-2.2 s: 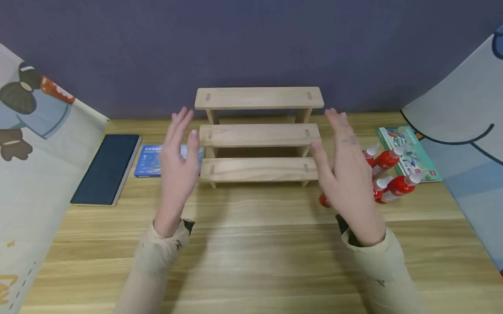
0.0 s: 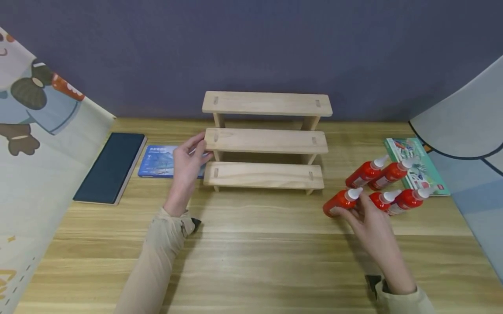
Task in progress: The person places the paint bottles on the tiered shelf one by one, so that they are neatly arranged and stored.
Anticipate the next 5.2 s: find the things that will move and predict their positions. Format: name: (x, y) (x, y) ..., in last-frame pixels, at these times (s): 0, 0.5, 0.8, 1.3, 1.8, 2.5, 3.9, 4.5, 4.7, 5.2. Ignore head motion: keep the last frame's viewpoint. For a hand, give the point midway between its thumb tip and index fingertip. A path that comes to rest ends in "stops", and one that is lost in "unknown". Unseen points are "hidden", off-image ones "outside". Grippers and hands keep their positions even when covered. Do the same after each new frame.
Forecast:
red paint bottle with white nozzle: (341, 201) (342, 201) (342, 202) (344, 201) (340, 181) (335, 157) (322, 129) stops
right hand: (343, 204) (345, 203) (346, 203) (348, 201) (345, 182) (340, 152) (329, 120) (330, 120) (335, 117) (350, 125)

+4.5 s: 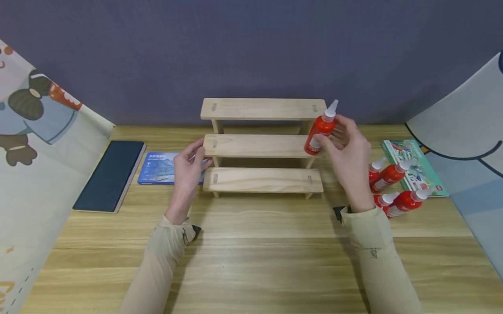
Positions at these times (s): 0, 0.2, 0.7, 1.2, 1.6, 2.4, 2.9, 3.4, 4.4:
red paint bottle with white nozzle: (380, 201) (380, 201) (380, 201) (380, 201) (380, 201) (380, 201) (380, 201) (380, 201) (370, 208)
right hand: (327, 124) (332, 121) (347, 129) (366, 139) (381, 152) (390, 176) (389, 184) (384, 190) (377, 198)

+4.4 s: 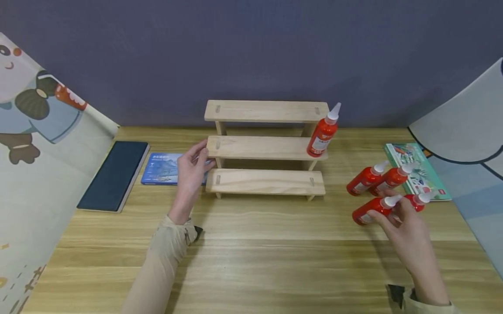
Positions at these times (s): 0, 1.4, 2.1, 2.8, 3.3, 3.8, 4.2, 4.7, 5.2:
red paint bottle with white nozzle: (373, 210) (374, 210) (372, 206) (362, 197) (357, 192) (352, 188) (345, 183) (330, 172) (314, 161)
right hand: (380, 201) (380, 208) (379, 203) (370, 192) (366, 188) (361, 181) (353, 178) (336, 166) (317, 153)

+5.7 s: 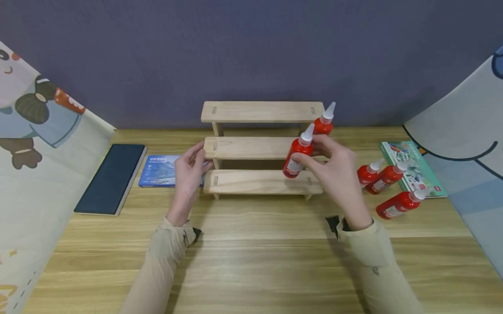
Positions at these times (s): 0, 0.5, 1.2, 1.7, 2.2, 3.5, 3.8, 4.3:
red paint bottle with white nozzle: (298, 155) (280, 149) (269, 136) (266, 136) stops
right hand: (300, 149) (283, 141) (269, 127) (266, 126) (264, 125) (303, 143) (316, 153) (358, 163)

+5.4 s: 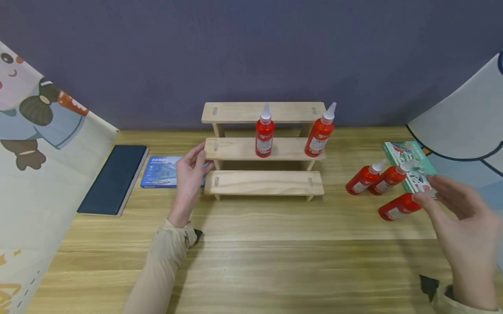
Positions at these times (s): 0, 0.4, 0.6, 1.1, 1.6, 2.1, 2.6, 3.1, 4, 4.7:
red paint bottle with white nozzle: (400, 207) (400, 207) (400, 207) (400, 207) (401, 207) (401, 206) (400, 207) (396, 203) (375, 191) (356, 183)
right hand: (434, 182) (449, 188) (445, 192) (424, 201) (420, 204) (416, 204) (413, 203) (409, 197) (389, 187) (368, 178)

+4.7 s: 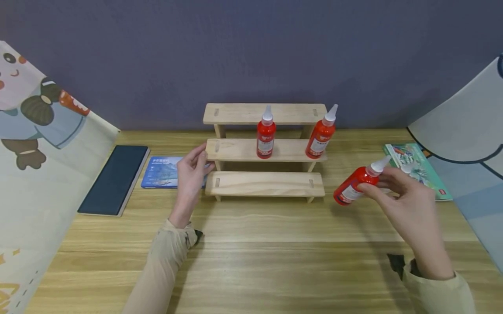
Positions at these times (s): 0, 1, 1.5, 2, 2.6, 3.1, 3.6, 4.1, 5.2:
red paint bottle with white nozzle: (358, 184) (334, 176) (319, 173) (302, 169) (277, 164) (263, 162) (252, 158) (239, 153) (223, 140)
right hand: (369, 179) (344, 170) (327, 167) (309, 162) (281, 157) (265, 156) (253, 151) (239, 146) (219, 132)

